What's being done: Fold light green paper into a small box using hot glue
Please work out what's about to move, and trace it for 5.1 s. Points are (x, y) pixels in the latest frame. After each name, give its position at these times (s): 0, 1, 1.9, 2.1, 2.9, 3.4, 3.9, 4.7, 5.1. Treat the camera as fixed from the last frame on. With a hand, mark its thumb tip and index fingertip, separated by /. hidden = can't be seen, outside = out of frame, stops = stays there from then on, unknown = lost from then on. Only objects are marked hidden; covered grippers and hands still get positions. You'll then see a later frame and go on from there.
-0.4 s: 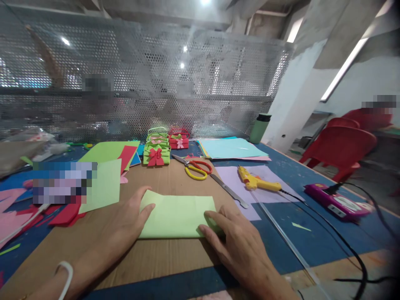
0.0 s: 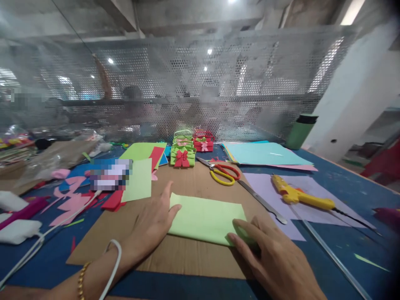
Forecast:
left hand: (175, 202)/(170, 183) (174, 199)/(174, 188) (174, 201)/(171, 185) (174, 200)/(172, 186) (183, 205)/(175, 207) (189, 214)/(175, 209) (191, 215)/(176, 211) (189, 215)/(174, 207) (196, 226)/(202, 226)
right hand: (234, 234)/(234, 227) (233, 234)/(234, 228) (233, 235)/(235, 228) (233, 234)/(234, 227) (234, 234)/(236, 232) (234, 235)/(239, 236) (234, 248)/(223, 244) (216, 272)/(228, 254) (222, 271)/(237, 269)

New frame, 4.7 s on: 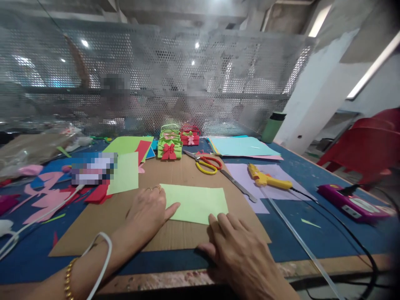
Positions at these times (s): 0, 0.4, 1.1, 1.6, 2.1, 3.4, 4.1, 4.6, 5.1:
folded light green paper: (193, 204) (193, 203) (191, 203) (191, 203) (190, 203) (188, 205) (190, 212) stops
left hand: (175, 202)/(161, 196) (182, 209)/(187, 209) (202, 219)/(184, 211) (177, 217)/(168, 214) (146, 209)/(140, 210) (195, 271)/(195, 223) (178, 287)/(165, 238) (185, 284)/(165, 232) (199, 299)/(193, 232)
right hand: (198, 244)/(209, 229) (204, 243)/(216, 239) (207, 238)/(215, 239) (207, 239)/(215, 235) (207, 236)/(214, 235) (236, 242)/(242, 251) (209, 264)/(206, 231) (210, 261)/(206, 233) (233, 258)/(230, 238)

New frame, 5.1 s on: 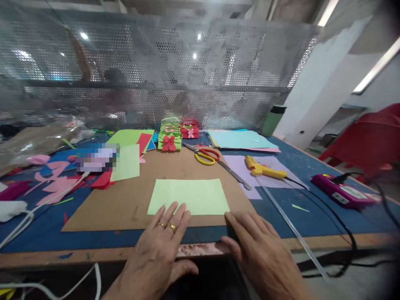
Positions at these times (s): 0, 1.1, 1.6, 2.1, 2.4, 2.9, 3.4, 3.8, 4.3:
left hand: (195, 270)/(190, 213) (164, 218)/(164, 227) (193, 210)/(173, 211) (189, 210)/(172, 214) (188, 210)/(171, 214) (189, 211)/(172, 214) (199, 214)/(186, 218) (196, 218)/(183, 220) (179, 217)/(167, 218)
right hand: (225, 234)/(224, 218) (218, 221)/(216, 227) (197, 213)/(213, 220) (206, 219)/(222, 221) (226, 220)/(238, 228) (219, 219)/(218, 228) (211, 215)/(211, 218) stops

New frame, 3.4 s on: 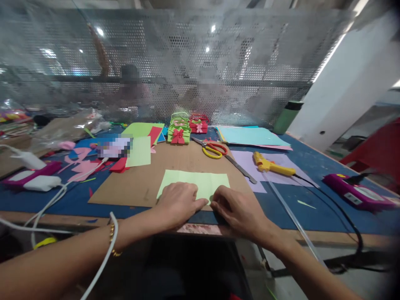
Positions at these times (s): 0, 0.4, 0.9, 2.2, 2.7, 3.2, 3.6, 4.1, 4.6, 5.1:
left hand: (204, 200)/(193, 203) (202, 203)/(190, 204) (186, 201)/(175, 201) (154, 197)/(145, 197) (170, 198)/(175, 203) (173, 199)/(177, 201) (181, 199)/(186, 201) (193, 206)/(194, 205) (196, 196)/(193, 204) (200, 196)/(191, 202)
right hand: (215, 202)/(216, 205) (214, 202)/(216, 205) (214, 202)/(217, 205) (214, 200)/(217, 205) (223, 209)/(220, 214) (219, 202)/(222, 210) (222, 209)/(221, 215) (222, 209)/(225, 217) (230, 204)/(231, 212) (227, 202)/(229, 206)

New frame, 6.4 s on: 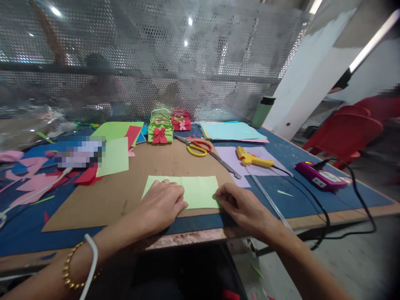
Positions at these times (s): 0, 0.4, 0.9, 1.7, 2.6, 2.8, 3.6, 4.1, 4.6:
left hand: (185, 200)/(175, 207) (185, 200)/(176, 207) (185, 201)/(176, 208) (185, 200)/(176, 208) (170, 199)/(158, 207) (167, 199)/(155, 207) (161, 198)/(153, 204) (152, 198)/(141, 202) (135, 199)/(141, 200)
right hand: (219, 198)/(217, 200) (220, 201)/(218, 203) (222, 202)/(217, 202) (204, 224)/(194, 207) (207, 217)/(196, 206) (208, 217)/(196, 206) (207, 221)/(196, 205) stops

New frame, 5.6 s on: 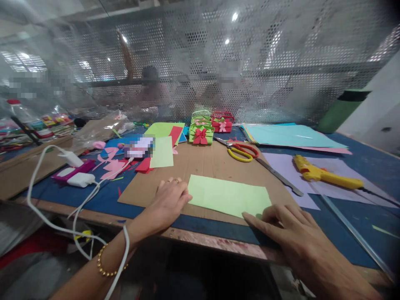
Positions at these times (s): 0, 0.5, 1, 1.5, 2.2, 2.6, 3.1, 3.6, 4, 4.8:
left hand: (189, 193)/(185, 201) (189, 195)/(184, 201) (188, 196)/(186, 199) (192, 212)/(199, 203) (192, 217)/(196, 202) (193, 220)/(213, 206) (197, 223)/(221, 206) (199, 225)/(227, 209) (199, 225)/(229, 211) (194, 223)/(226, 211)
right hand: (259, 236)/(242, 214) (259, 235)/(242, 214) (261, 236)/(243, 215) (256, 234)/(242, 214) (260, 235)/(244, 215) (264, 234)/(243, 216) (261, 235)/(242, 215) (258, 240)/(242, 221) (285, 246)/(260, 226) (304, 249)/(276, 233)

